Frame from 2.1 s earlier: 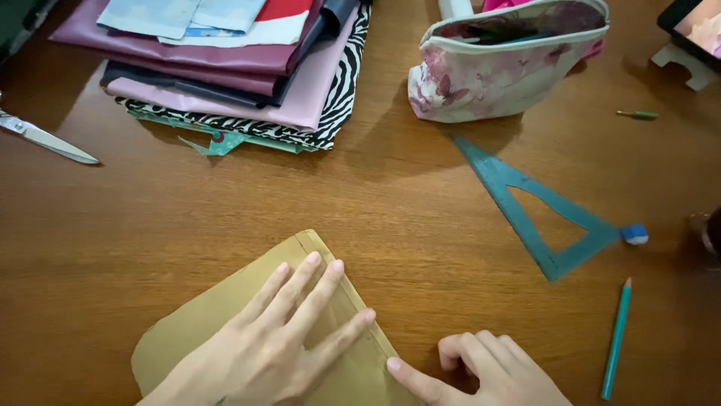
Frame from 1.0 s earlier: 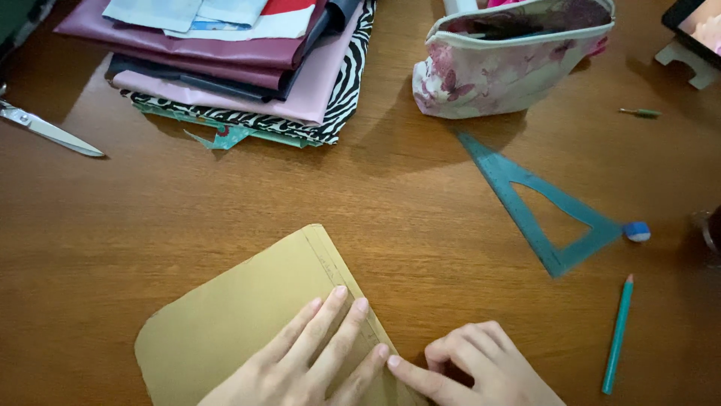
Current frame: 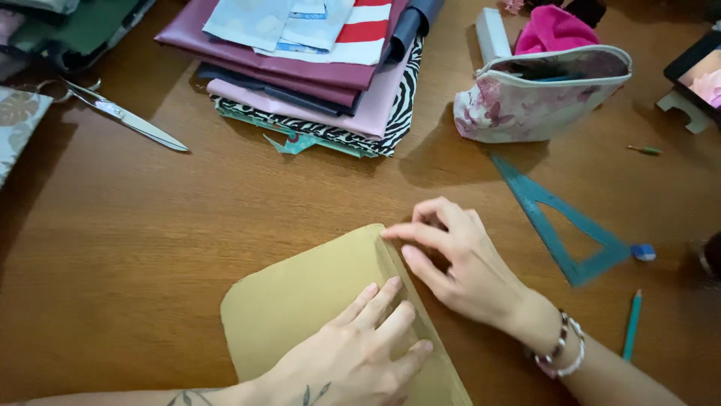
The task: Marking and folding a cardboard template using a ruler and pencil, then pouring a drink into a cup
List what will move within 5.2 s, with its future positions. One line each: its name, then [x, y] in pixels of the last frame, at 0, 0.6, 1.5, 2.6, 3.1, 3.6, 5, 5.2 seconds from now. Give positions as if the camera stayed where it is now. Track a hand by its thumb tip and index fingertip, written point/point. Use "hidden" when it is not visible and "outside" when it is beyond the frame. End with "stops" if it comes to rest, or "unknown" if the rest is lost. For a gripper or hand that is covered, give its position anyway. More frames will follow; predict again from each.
tan cardboard template with oval cutout: [336, 316] [345, 320] [362, 344] [404, 336] [406, 340] [408, 344] [430, 378] [428, 379]
left hand: [406, 382]/[431, 344] [406, 393]/[407, 342] [403, 366]/[420, 301] [397, 312]/[412, 265] [363, 323]/[406, 269] [377, 301]/[407, 279] [425, 354]/[424, 341] [424, 354]/[422, 343]
right hand: [410, 249]/[386, 238] [450, 337]/[447, 333] [458, 366]/[459, 316] [484, 338]/[486, 295] [477, 343]/[488, 287] [480, 342]/[488, 301] [455, 369]/[463, 347] [456, 368]/[461, 348]

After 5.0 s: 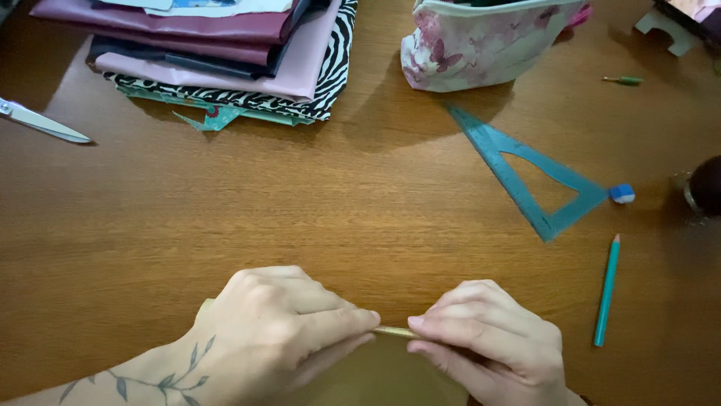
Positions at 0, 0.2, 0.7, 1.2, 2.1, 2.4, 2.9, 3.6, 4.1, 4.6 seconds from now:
tan cardboard template with oval cutout: [377, 363] [376, 364] [362, 360] [356, 344] [392, 325] [362, 271] [329, 282] [324, 294] [323, 300] [324, 306]
left hand: [370, 337]/[371, 322] [370, 337]/[370, 325] [349, 328]/[355, 307] [343, 311]/[340, 300] [341, 296]/[326, 326] [355, 361]/[376, 356] [397, 385]/[400, 360] [379, 400]/[410, 325] outside/[407, 312] outside/[410, 309]
right hand: [406, 349]/[413, 324] [408, 347]/[411, 326] [429, 332]/[432, 318] [455, 323]/[461, 306] [507, 315]/[492, 297] [547, 279]/[514, 270] [428, 302]/[420, 258] [422, 292]/[418, 258] [395, 381]/[406, 250] [411, 371]/[408, 292]

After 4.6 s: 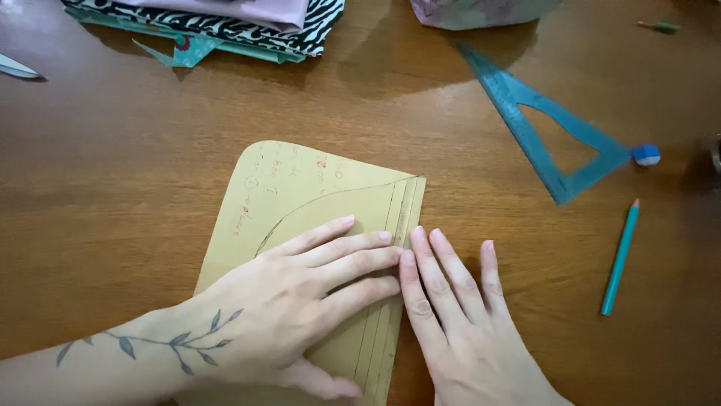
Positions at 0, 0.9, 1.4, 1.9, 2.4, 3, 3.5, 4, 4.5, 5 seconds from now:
tan cardboard template with oval cutout: [310, 271] [309, 252] [304, 264] [300, 275] [310, 279] [318, 250] [418, 159] [435, 205] [371, 242] [381, 209]
left hand: [366, 404]/[405, 276] [342, 383]/[397, 282] [370, 403]/[385, 280] [365, 399]/[377, 274] [355, 389]/[395, 299] [319, 234]/[327, 201] [335, 271]/[346, 124] [307, 328]/[301, 217] [317, 181]/[324, 144] [299, 179]/[327, 108]
right hand: [404, 340]/[403, 258] [442, 222]/[414, 196] [412, 168]/[427, 167] [390, 350]/[395, 343] [429, 370]/[429, 351] [440, 249]/[439, 173] [541, 206]/[563, 195] [595, 298]/[654, 239] [477, 216]/[478, 179] [488, 199]/[488, 169]

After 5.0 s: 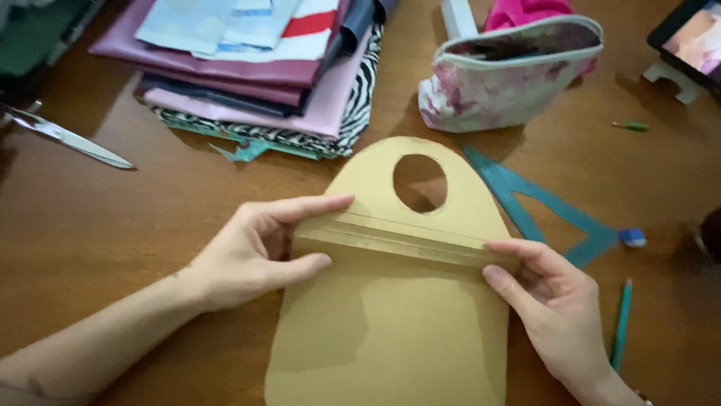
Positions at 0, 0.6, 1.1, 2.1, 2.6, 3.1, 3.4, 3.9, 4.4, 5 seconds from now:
tan cardboard template with oval cutout: [394, 282] [402, 277] [402, 268] stops
left hand: [329, 257]/[354, 201] [327, 258]/[352, 207] [304, 232]/[343, 189] [303, 238]/[344, 191] [305, 239]/[346, 186] [306, 236]/[348, 187] [306, 238]/[347, 187] [318, 231]/[343, 188] [323, 241]/[345, 193] [298, 235]/[342, 191]
right hand: [488, 275]/[487, 248] [486, 270]/[491, 239] [502, 260]/[498, 231] [512, 256]/[506, 223] [505, 256]/[509, 220] [506, 256]/[509, 231] [504, 257]/[508, 237] [501, 258]/[505, 242] [498, 263]/[501, 251] [503, 259]/[505, 245]

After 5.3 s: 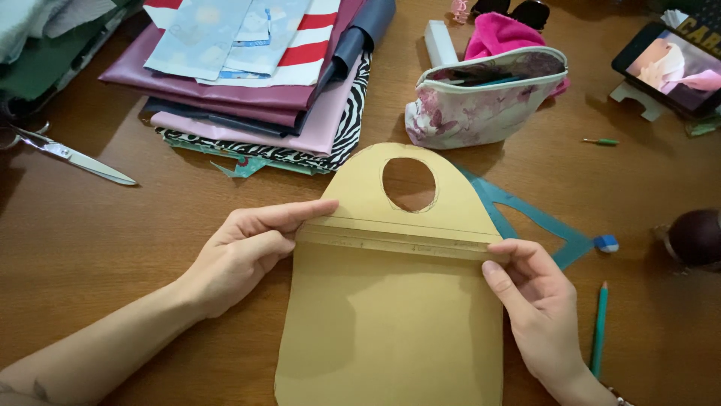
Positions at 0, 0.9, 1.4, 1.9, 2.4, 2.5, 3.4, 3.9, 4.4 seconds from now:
left hand: [293, 248]/[338, 205] [317, 247]/[331, 183] [319, 254]/[333, 183] [320, 254]/[333, 185] [319, 255]/[333, 187] [319, 255]/[333, 187] [318, 254]/[335, 188] [320, 255]/[334, 188] [318, 245]/[336, 212]
right hand: [489, 268]/[490, 253] [486, 268]/[493, 243] [485, 269]/[498, 235] [487, 270]/[503, 234] [487, 270]/[505, 236] [487, 269]/[504, 236] [487, 269]/[501, 237] [494, 267]/[499, 240] [488, 267]/[502, 245]

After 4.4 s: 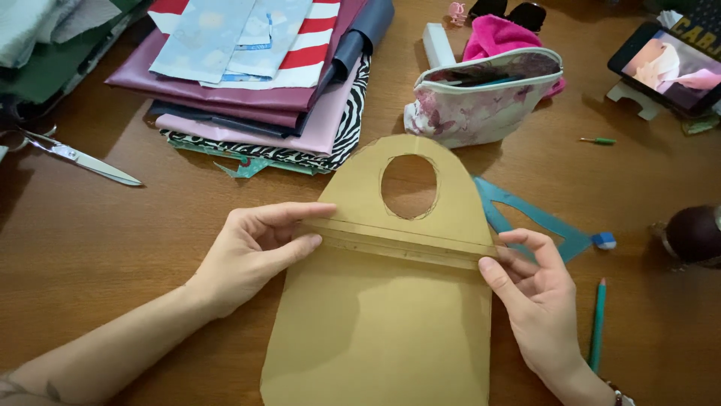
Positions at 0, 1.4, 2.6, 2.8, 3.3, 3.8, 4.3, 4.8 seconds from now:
tan cardboard template with oval cutout: [389, 276] [383, 271] [435, 268] [436, 265] [407, 258] [406, 251] [393, 246] [385, 243]
left hand: [318, 242]/[335, 210] [329, 265]/[336, 215] [286, 308]/[323, 320] [281, 307]/[323, 295] [339, 302]/[341, 262] [330, 303]/[356, 296] [340, 322]/[358, 311] [372, 382]/[365, 310]
right hand: [486, 264]/[499, 242] [471, 274]/[481, 253] [580, 330]/[550, 314] [560, 322]/[549, 315] [511, 311]/[521, 273] [503, 320]/[490, 311] [468, 320]/[444, 309] [438, 351]/[414, 313]

